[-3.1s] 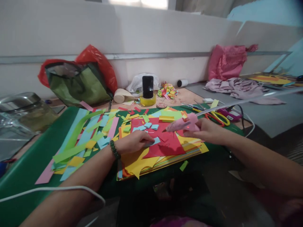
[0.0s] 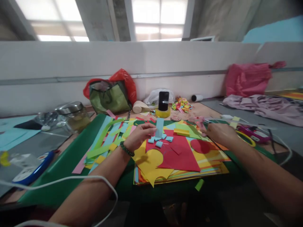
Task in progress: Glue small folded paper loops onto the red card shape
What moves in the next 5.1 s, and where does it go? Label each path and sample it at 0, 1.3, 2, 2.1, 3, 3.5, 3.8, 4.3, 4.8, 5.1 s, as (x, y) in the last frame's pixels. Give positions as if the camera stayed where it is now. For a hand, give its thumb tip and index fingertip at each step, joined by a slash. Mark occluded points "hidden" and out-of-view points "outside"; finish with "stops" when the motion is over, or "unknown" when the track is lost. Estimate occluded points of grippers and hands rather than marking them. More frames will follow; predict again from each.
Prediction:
light blue paper strip: (159, 128) (162, 128) (162, 130) (164, 130) (162, 132) (172, 122) (170, 132) stops
left hand: (159, 130)/(155, 130) (163, 131)/(161, 133) (162, 132)/(162, 135) (163, 132)/(162, 135) (164, 132)/(160, 133) (153, 124)/(151, 123) (144, 122)/(143, 121) (142, 123)/(142, 123) (131, 120)/(133, 118) (125, 124)/(124, 127)

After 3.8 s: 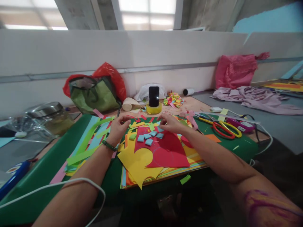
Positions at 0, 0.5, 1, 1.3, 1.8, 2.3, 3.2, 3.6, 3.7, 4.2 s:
green paper strip: hidden hidden hidden hidden hidden hidden (117, 120) (121, 126) (121, 127) (118, 119)
left hand: (132, 121)/(131, 120) (131, 122)/(131, 122) (119, 119)/(122, 117) (113, 124)/(113, 127) (119, 134)/(116, 134) (113, 127)/(112, 126) (120, 125)/(116, 122) (120, 131)/(116, 132) (120, 130)/(116, 132) (122, 122)/(118, 124)
right hand: (161, 126)/(158, 121) (160, 127)/(158, 124) (160, 119)/(160, 121) (160, 115)/(161, 117) (160, 116)/(161, 119) (161, 116)/(161, 119) (160, 118)/(160, 120) stops

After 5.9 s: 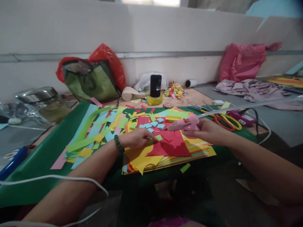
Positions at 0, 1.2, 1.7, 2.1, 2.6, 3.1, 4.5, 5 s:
pink hot glue gun: (185, 124) (175, 128) (176, 130) (177, 131) (192, 96) (183, 107) stops
green paper strip: (158, 138) (155, 138) (154, 139) (155, 140) (143, 118) (135, 108) (144, 114) (145, 115)
left hand: (146, 141)/(158, 142) (146, 142)/(158, 143) (147, 142)/(158, 143) (147, 142)/(158, 143) (147, 122)/(146, 119) (143, 114)/(138, 115) (147, 119)/(148, 123) (147, 120)/(147, 126)
right hand: (182, 133)/(188, 134) (174, 137)/(188, 139) (173, 137)/(185, 140) (174, 139)/(187, 138) (184, 99)/(189, 108) (180, 113)/(189, 119) (147, 114)/(153, 115) (148, 116)/(155, 114)

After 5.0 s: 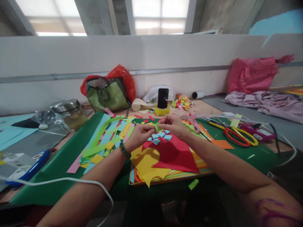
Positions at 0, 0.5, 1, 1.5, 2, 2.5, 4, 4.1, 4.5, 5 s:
pink hot glue gun: (191, 119) (191, 119) (191, 119) (191, 119) (191, 119) (191, 119) (194, 123) (196, 120) (204, 108) (196, 120)
green paper strip: (156, 127) (157, 131) (162, 122) (170, 133) (163, 135) stops
green paper strip: hidden hidden hidden (142, 136) (142, 134) (153, 126) (165, 148) (165, 151) stops
left hand: (155, 131)/(155, 136) (157, 130)/(155, 130) (160, 138)/(161, 133) (130, 115)/(130, 116) (143, 136)/(139, 136) (153, 129)/(149, 130) (163, 150)/(160, 149) (163, 153)/(160, 150) (160, 155)/(159, 158) (158, 155)/(162, 157)
right hand: (156, 126)/(163, 125) (156, 130)/(160, 127) (163, 120)/(168, 115) (172, 131)/(168, 128) (164, 128)/(164, 128) (155, 129)/(154, 125) (194, 125)/(207, 131) unknown

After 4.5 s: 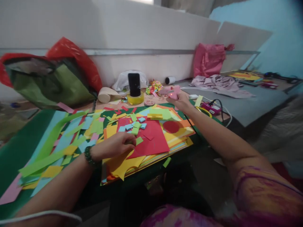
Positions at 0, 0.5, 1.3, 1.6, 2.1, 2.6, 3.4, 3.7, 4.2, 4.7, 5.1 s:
pink hot glue gun: (171, 92) (164, 105) (151, 131) (150, 130) (164, 101) (160, 106) (153, 106) stops
green paper strip: (138, 141) (137, 142) (137, 142) (136, 143) (134, 141) (121, 121) (120, 116) (120, 117) (126, 120) (127, 121) (127, 122)
left hand: (134, 147)/(134, 149) (131, 148)/(137, 148) (130, 149)/(136, 148) (130, 149)/(136, 148) (129, 146)/(136, 137) (120, 126)/(118, 124) (124, 123)/(121, 125) (123, 120)/(121, 124) (126, 124)/(127, 130) (127, 125)/(128, 132) (127, 127)/(130, 127)

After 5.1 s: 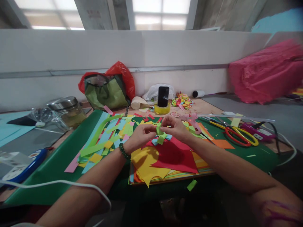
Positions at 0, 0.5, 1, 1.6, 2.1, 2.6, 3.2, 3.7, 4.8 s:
pink hot glue gun: (192, 120) (192, 120) (192, 120) (192, 120) (192, 120) (195, 122) (195, 115) (209, 108) (183, 142)
green paper strip: (159, 129) (157, 130) (182, 132) (176, 138) stops
green paper strip: hidden hidden hidden hidden (130, 127) (136, 118) (162, 150) stops
left hand: (158, 134)/(159, 135) (160, 141)/(164, 118) (141, 124)/(143, 116) (115, 116)/(118, 112) (130, 130)/(127, 131) (139, 118)/(137, 121) (159, 151)/(158, 149) (159, 151)/(161, 154) (155, 153)/(158, 155)
right hand: (158, 129)/(163, 125) (159, 128)/(162, 123) (179, 130)/(180, 124) (175, 126)/(176, 128) (175, 136)/(176, 138) (194, 126)/(200, 132) (190, 120)/(196, 122) (196, 115)/(197, 118) (180, 151)/(186, 154)

